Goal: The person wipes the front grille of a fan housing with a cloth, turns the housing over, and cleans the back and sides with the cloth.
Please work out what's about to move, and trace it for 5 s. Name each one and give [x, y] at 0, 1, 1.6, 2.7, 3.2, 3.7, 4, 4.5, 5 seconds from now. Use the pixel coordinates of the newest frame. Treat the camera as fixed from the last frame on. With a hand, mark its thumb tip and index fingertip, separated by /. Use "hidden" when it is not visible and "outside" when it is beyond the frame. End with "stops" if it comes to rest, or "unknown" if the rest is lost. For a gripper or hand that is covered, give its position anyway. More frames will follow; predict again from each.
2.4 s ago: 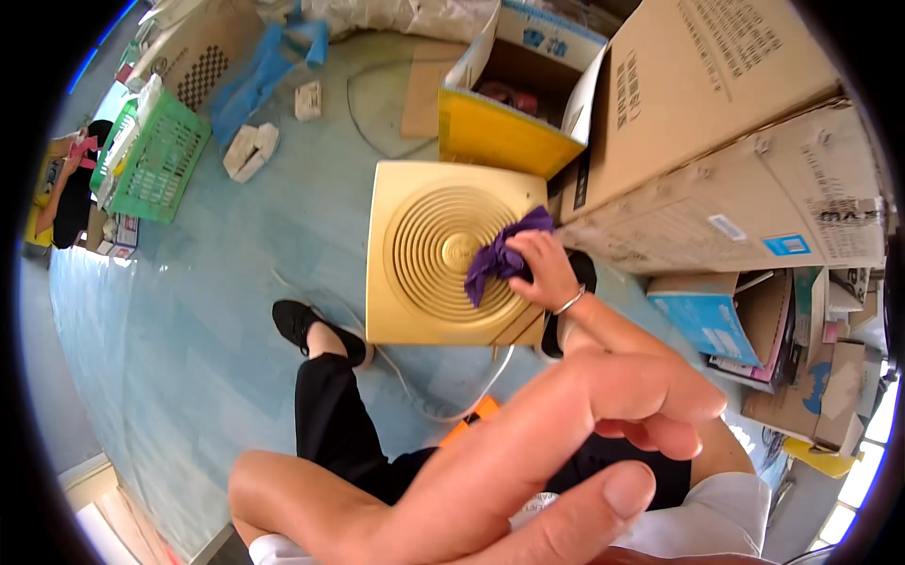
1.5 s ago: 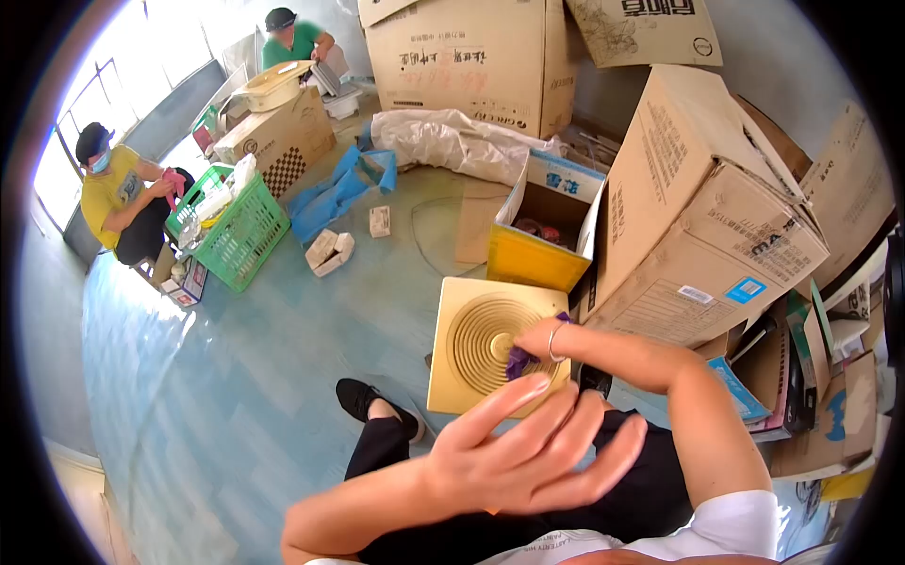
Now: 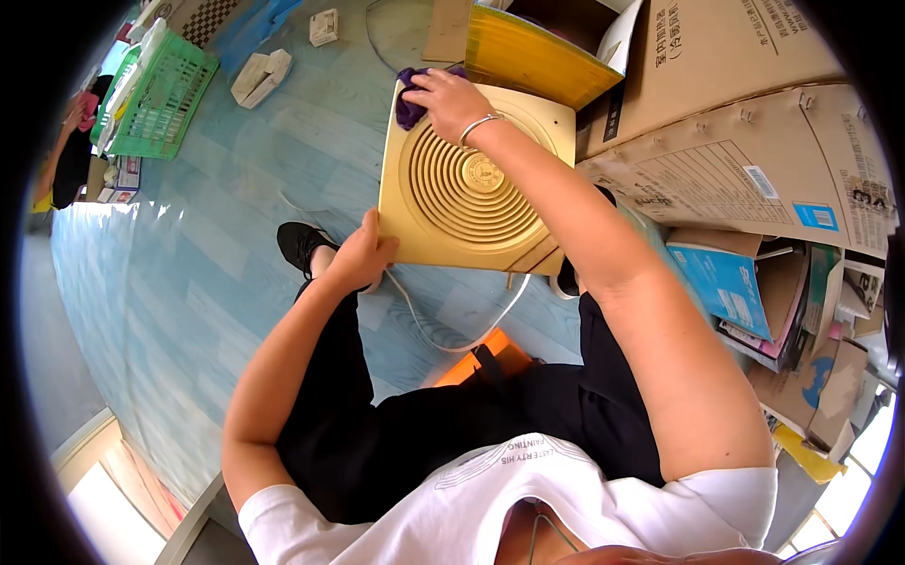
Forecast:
purple cloth: [419, 93] [513, 158] [608, 155] [472, 217] [501, 216] [522, 189] [533, 186] [534, 178] [535, 170]
right hand: [430, 108]/[402, 94] [554, 196]/[554, 192] [719, 117]/[665, 88] [503, 253]/[479, 221] [514, 232]/[513, 212] [514, 224]/[496, 186] [514, 229]/[492, 193] [504, 202]/[488, 160] [485, 199]/[462, 171]

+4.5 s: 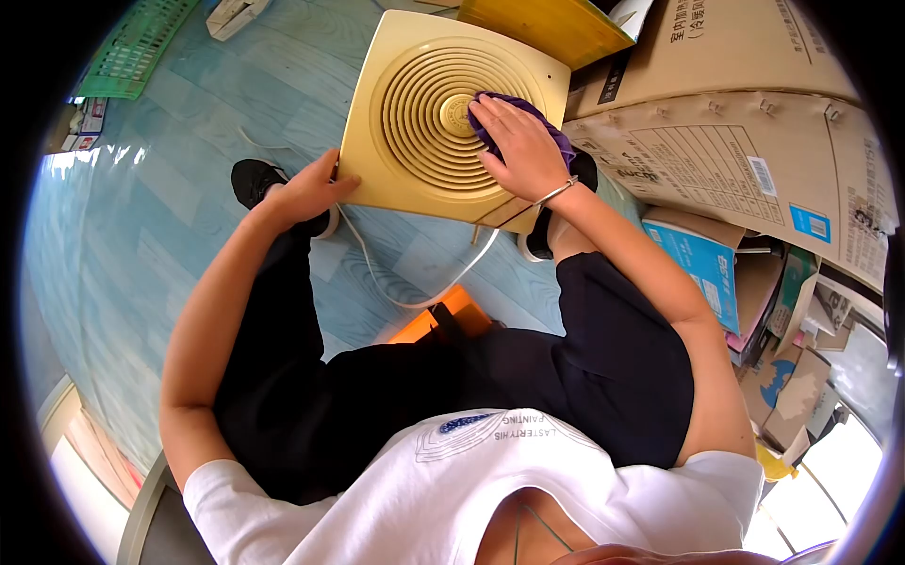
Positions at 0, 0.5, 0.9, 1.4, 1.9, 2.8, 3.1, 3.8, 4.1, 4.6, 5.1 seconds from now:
purple cloth: [520, 127] [523, 119] [518, 128] [524, 119] [525, 134] [535, 113] [551, 120] [537, 113] [523, 123] [514, 120] [527, 108]
right hand: [483, 149]/[473, 101] [462, 143]/[442, 110] [460, 165]/[442, 144] [490, 145]/[478, 127] [477, 165]/[460, 144] [503, 119]/[476, 87] [492, 106]/[469, 79] [453, 103]/[424, 78] [446, 164]/[417, 152] [452, 155]/[419, 132] [448, 119]/[433, 93]

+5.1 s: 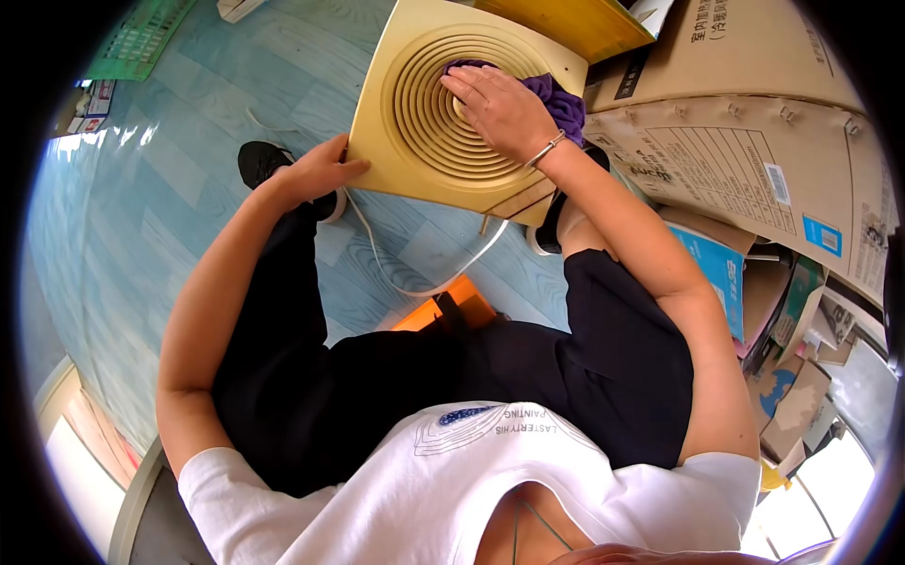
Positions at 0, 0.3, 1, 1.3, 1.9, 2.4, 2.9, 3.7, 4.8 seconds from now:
purple cloth: [543, 99] [555, 102] [533, 153] [564, 131] [558, 139] [557, 138] [558, 139] [521, 147] [529, 131]
right hand: [462, 107]/[447, 80] [468, 96]/[464, 65] [508, 116]/[521, 113] [500, 147]/[508, 145] [481, 168]/[467, 153] [480, 163]/[451, 150] [466, 158]/[438, 144] [468, 71]/[445, 59] [518, 57]/[522, 49]

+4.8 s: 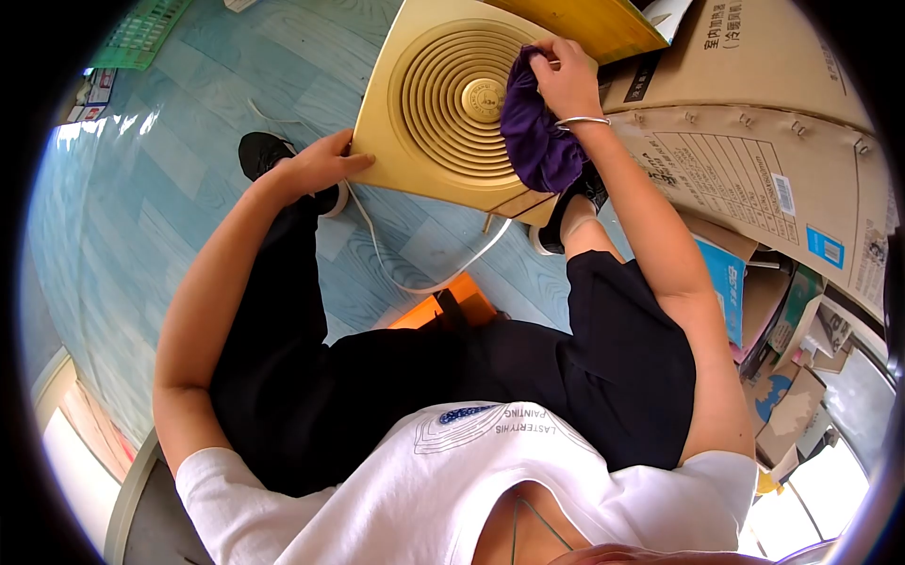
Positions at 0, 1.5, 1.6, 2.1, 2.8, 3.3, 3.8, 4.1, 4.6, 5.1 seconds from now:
purple cloth: [537, 130] [537, 160] [534, 163] [517, 168] [534, 149] [538, 149] [538, 148] [536, 147] [538, 150] [547, 101]
left hand: [372, 156]/[365, 145] [370, 156]/[364, 149] [371, 157]/[363, 150] [373, 158]/[363, 150] [372, 160]/[368, 151] [374, 162]/[365, 148] [374, 162]/[361, 153] [371, 160]/[355, 151] [371, 158]/[354, 160] [374, 155]/[360, 130]
right hand: [529, 55]/[533, 46] [533, 123]/[539, 112] [532, 126]/[534, 117] [503, 147]/[506, 135] [492, 154]/[496, 141] [494, 150]/[502, 139] [494, 151]/[502, 141] [488, 149]/[497, 138] [474, 160]/[475, 118] [561, 107]/[582, 80]

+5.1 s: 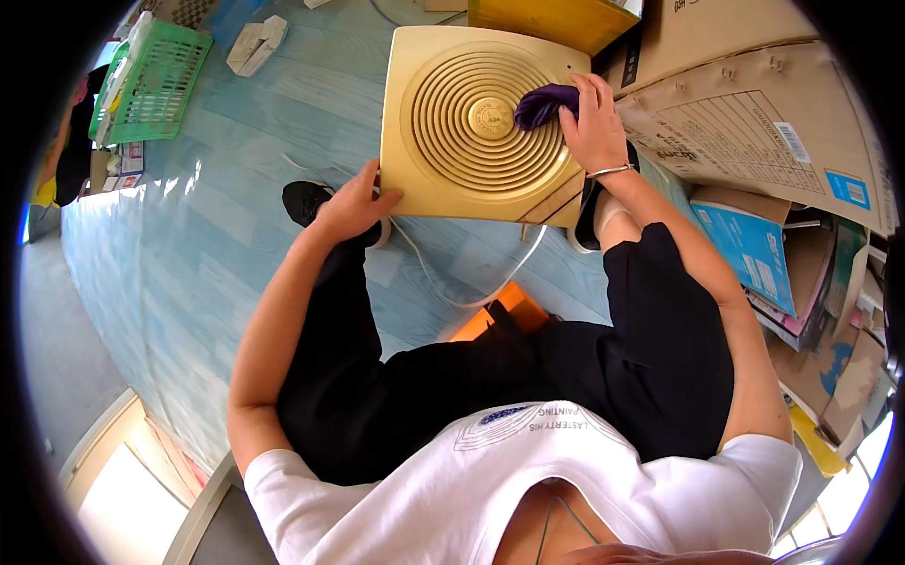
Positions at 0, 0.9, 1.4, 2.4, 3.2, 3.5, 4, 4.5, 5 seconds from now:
yellowed square fan housing: [486, 123] [471, 125] [454, 154] [456, 160] [395, 134] [384, 127] [375, 125] [358, 152] [360, 145]
purple cloth: [547, 106] [575, 98] [443, 113] [438, 252] [455, 272] [449, 246] [439, 248] [467, 256] [485, 244]
left hand: [401, 189]/[386, 168] [371, 174]/[372, 170] [368, 109]/[373, 112] [346, 105]/[368, 90] [315, 66]/[296, 62] [307, 62]/[290, 65] [311, 75]/[274, 84] [308, 115]/[291, 109] [276, 140]/[265, 126]
right hand: [562, 109]/[574, 77] [564, 92]/[558, 85] [453, 129]/[478, 102] [407, 256]/[410, 233] [452, 299]/[434, 256] [457, 264]/[447, 225] [447, 258]/[438, 223] [478, 257]/[469, 233] [493, 248]/[491, 223]

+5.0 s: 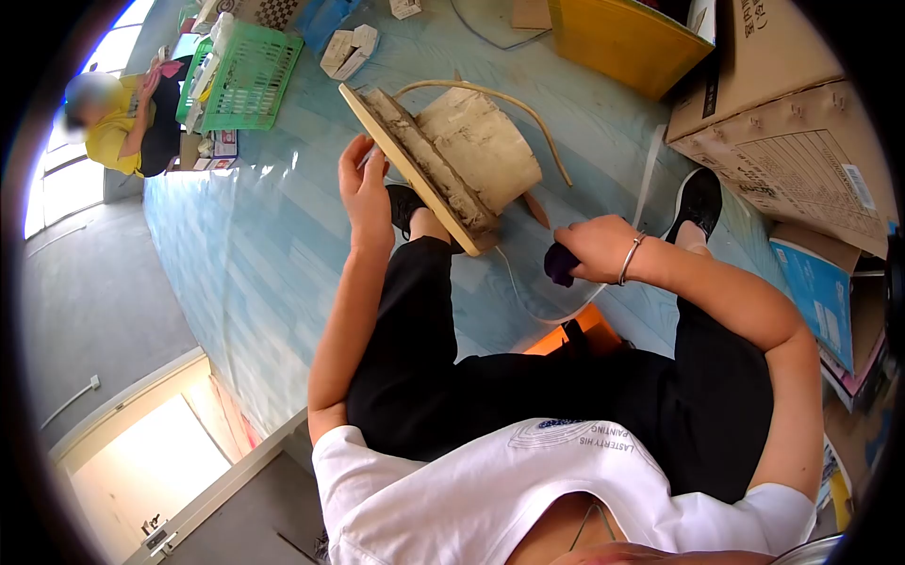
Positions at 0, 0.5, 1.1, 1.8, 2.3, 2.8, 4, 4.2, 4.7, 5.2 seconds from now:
yellowed square fan housing: [450, 162] [450, 162] [450, 162] [447, 165] [439, 163] [438, 159] [432, 159] [448, 159] [455, 160] [511, 163]
purple cloth: [566, 263] [574, 243] [580, 256] [579, 235] [463, 137] [477, 136] [479, 197] [587, 193] [517, 284] [592, 286]
left hand: [370, 148]/[360, 134] [403, 141]/[410, 136] [440, 149]/[435, 134] [425, 145]/[395, 107] [417, 141]/[387, 106] [413, 142]/[383, 107] [410, 152]/[373, 113] [387, 122]/[339, 107] [344, 76]/[358, 86] [418, 71]/[411, 68]
right hand: [572, 267]/[573, 243] [562, 235]/[571, 224] [573, 256]/[578, 243] [547, 201]/[545, 177] [500, 200]/[474, 183] [474, 155]/[450, 124] [501, 213]/[485, 201] [562, 166]/[562, 164] [473, 267]/[513, 256] [558, 279]/[579, 280]

